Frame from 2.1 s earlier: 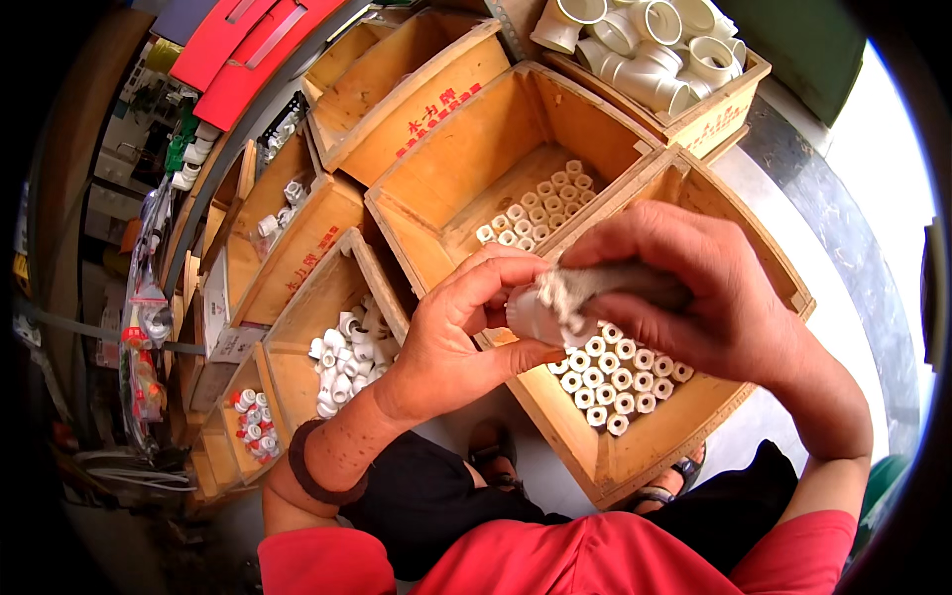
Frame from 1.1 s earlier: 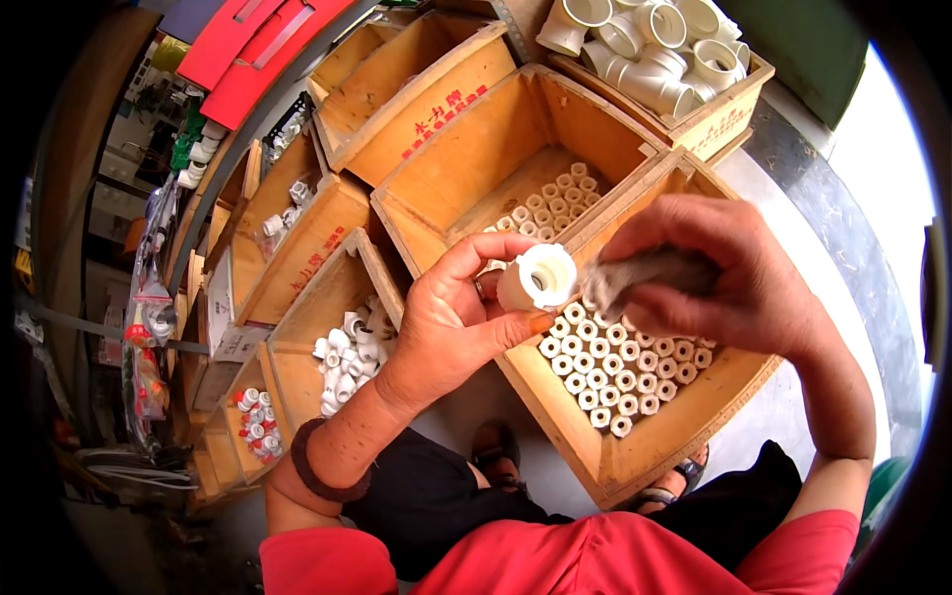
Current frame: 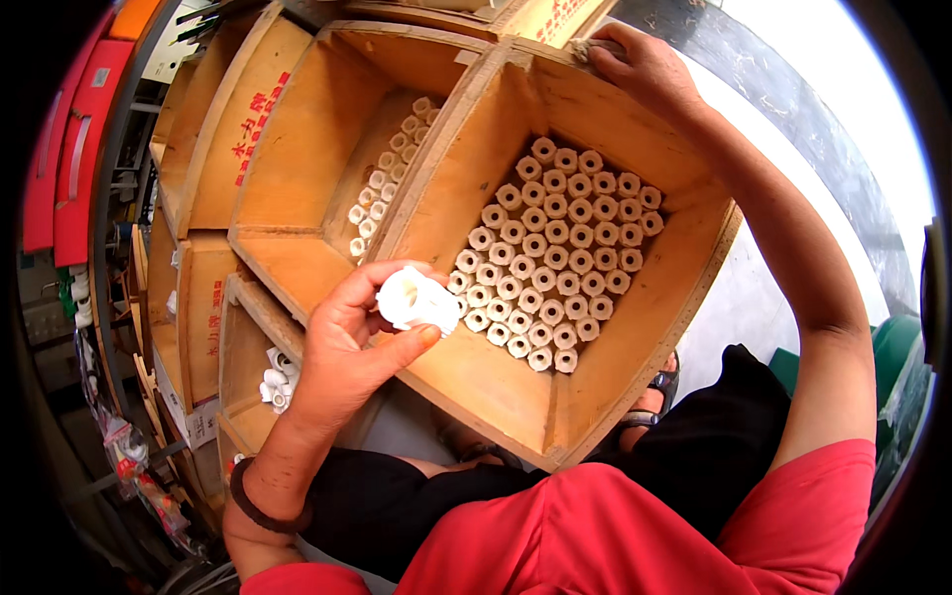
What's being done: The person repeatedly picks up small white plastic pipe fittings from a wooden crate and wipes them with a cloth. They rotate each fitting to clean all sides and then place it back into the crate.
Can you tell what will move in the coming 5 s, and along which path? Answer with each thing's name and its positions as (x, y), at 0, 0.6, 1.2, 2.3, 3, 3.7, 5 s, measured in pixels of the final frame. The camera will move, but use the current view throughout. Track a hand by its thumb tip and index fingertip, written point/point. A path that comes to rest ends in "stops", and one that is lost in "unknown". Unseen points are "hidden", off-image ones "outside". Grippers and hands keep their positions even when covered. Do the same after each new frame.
small white plastic pipe fitting: (416, 302) (561, 193) (572, 164) (579, 160) stops
small white plastic pipe fitting: (357, 214) (357, 214) (357, 214) (357, 214) (367, 215) (341, 190) (416, 250)
left hand: (434, 331)/(423, 264) (572, 209)/(560, 180) (573, 176)/(569, 145) (573, 249)/(579, 210) (367, 214)/(356, 197) (340, 187)/(336, 184) (406, 275)/(420, 219)
right hand: (592, 51)/(598, 41) (593, 53)/(593, 47) (593, 57)/(592, 45) (599, 58)/(601, 44) (615, 58)/(612, 45) (610, 59)/(610, 46) (598, 47)/(594, 30)

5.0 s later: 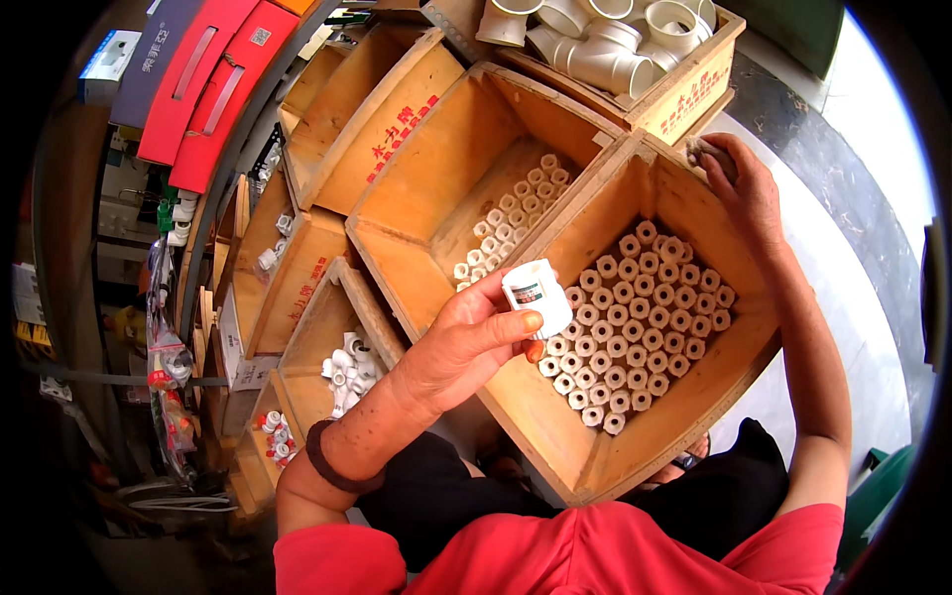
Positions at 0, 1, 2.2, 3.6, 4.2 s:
grey-white wiping cloth: (708, 155) (554, 316) (582, 315) (575, 295) (581, 277)
small white plastic pipe fitting: (537, 297) (511, 332) (503, 347) (500, 328) (495, 313)
left hand: (531, 315)/(546, 275) (536, 361)/(532, 297) (491, 351)/(508, 310) (506, 357)/(499, 281) (510, 358)/(501, 275)
right hand: (707, 157)/(707, 140) (577, 323)/(559, 291) (588, 328)/(573, 292) (561, 313)/(556, 277) (563, 288)/(556, 267)

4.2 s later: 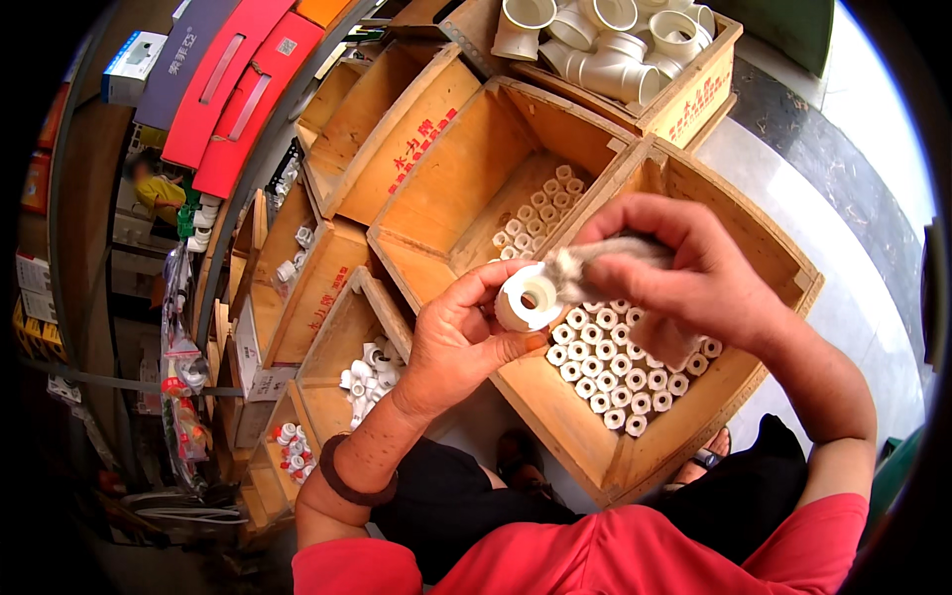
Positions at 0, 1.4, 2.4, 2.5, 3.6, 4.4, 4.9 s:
grey-white wiping cloth: (610, 260) (613, 236) (561, 310) (559, 303) (601, 270) (585, 303) (558, 327)
small white plastic pipe fitting: (530, 299) (530, 294) (522, 307) (523, 305) (543, 318) (520, 301) (526, 296)
left hand: (543, 345)/(533, 266) (520, 304)/(539, 292) (542, 338)/(526, 280) (540, 337)/(524, 279) (535, 345)/(537, 286) (528, 339)/(504, 278) (525, 327)/(520, 269)
right hand: (595, 268)/(586, 253) (607, 253)/(599, 213) (588, 319)/(570, 287) (593, 311)/(574, 279) (603, 286)/(591, 255) (595, 318)/(581, 282) (583, 333)/(573, 303)

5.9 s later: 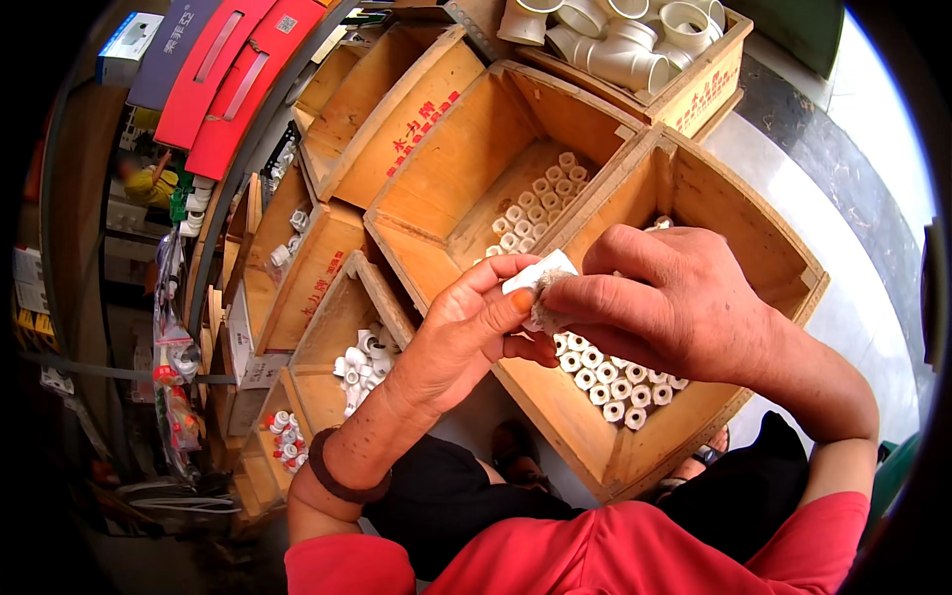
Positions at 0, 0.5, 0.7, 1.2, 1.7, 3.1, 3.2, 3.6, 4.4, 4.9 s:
grey-white wiping cloth: (552, 308) (601, 254) (548, 306) (604, 256) (620, 272) (608, 270) (624, 246) (577, 313) (566, 325) (568, 322)
left hand: (518, 292)/(542, 261) (508, 285)/(538, 263) (513, 280)/(541, 257) (516, 288)/(544, 270) (510, 284)/(549, 272) (521, 286)/(541, 264) (508, 277)/(540, 262) (502, 268)/(549, 267) (519, 282)/(553, 262) (494, 272)/(545, 266)
right hand: (595, 318)/(580, 298) (616, 277)/(596, 233) (593, 326)/(570, 292) (612, 285)/(590, 237) (615, 291)/(600, 250) (617, 286)/(597, 245) (627, 267)/(607, 224) (591, 329)/(583, 292) (587, 343)/(586, 301) (597, 331)/(588, 296)

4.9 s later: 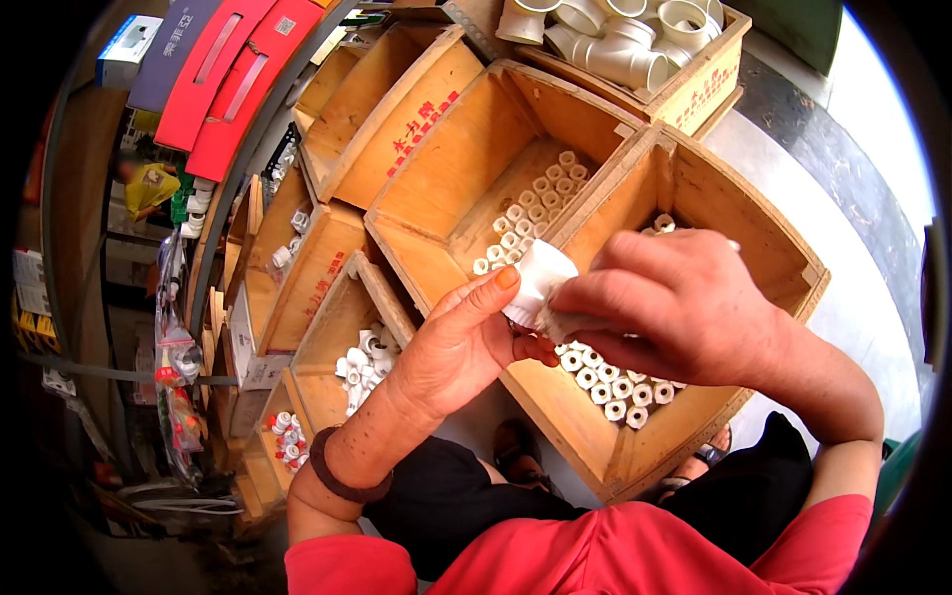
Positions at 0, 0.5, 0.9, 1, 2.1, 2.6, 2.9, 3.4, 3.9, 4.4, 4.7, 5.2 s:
grey-white wiping cloth: (568, 320) (617, 251) (574, 309) (603, 269) (578, 307) (604, 288) (599, 287) (597, 294) (628, 239) (629, 240) (601, 301) (586, 311)
left hand: (495, 270)/(546, 264) (497, 269)/(550, 273) (487, 263)/(553, 272) (484, 262)/(554, 271) (501, 259)/(554, 268) (493, 254)/(558, 270) (510, 269)/(560, 281) (503, 265)/(556, 271) (515, 273)/(559, 277) (500, 262)/(557, 277) (493, 257)/(559, 270) (484, 250)/(557, 265)
right hand: (598, 329)/(588, 293) (620, 276)/(606, 229) (601, 324)/(589, 280) (611, 287)/(607, 244) (603, 315)/(595, 277) (613, 303)/(601, 257) (606, 308)/(598, 264) (606, 308)/(600, 265) (623, 262)/(619, 221) (630, 261)/(620, 216) (614, 310)/(599, 266) (611, 317)/(600, 275)

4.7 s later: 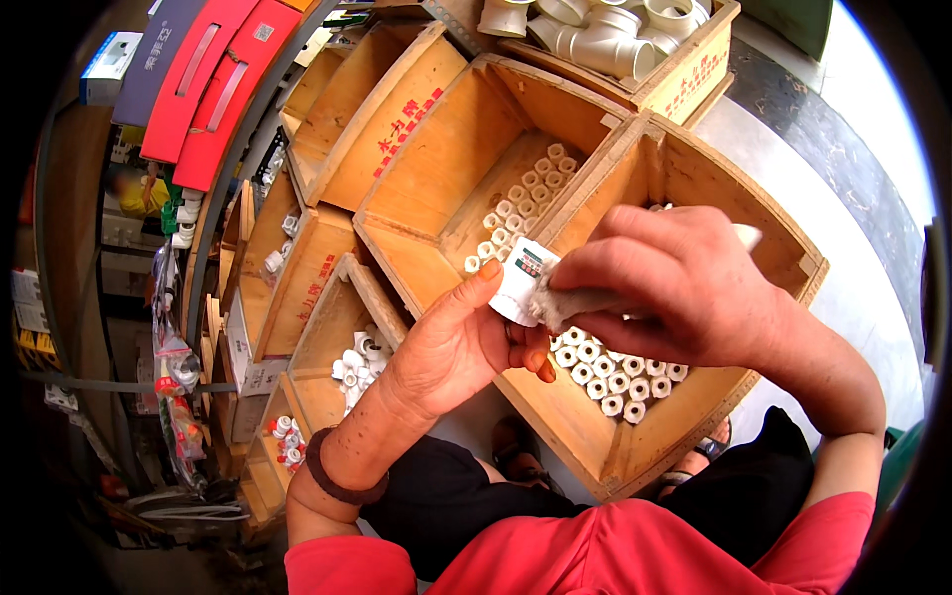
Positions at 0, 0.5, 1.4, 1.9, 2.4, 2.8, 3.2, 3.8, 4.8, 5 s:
grey-white wiping cloth: (583, 302) (569, 312) (619, 248) (603, 277) (607, 278) (626, 239) (594, 296) (615, 258) (612, 275) (608, 271)
small white plastic pipe fitting: (525, 281) (519, 279) (528, 289) (525, 292) (532, 300) (539, 301) (526, 292) (531, 299) stops
left hand: (473, 259)/(543, 269) (464, 251)/(540, 264) (491, 297)/(530, 248) (519, 317)/(528, 242) (533, 335)/(533, 252) (540, 352)/(528, 256) (525, 323)/(529, 250) (515, 335)/(524, 250) (533, 333)/(537, 257) (520, 330)/(537, 259)
right hand: (599, 311)/(579, 266) (595, 318)/(581, 275) (593, 256)/(589, 238) (593, 299)/(582, 255) (605, 299)/(588, 249) (620, 259)/(609, 216) (603, 314)/(579, 270) (613, 283)/(602, 234) (593, 285)/(582, 262) (593, 289)/(585, 258)

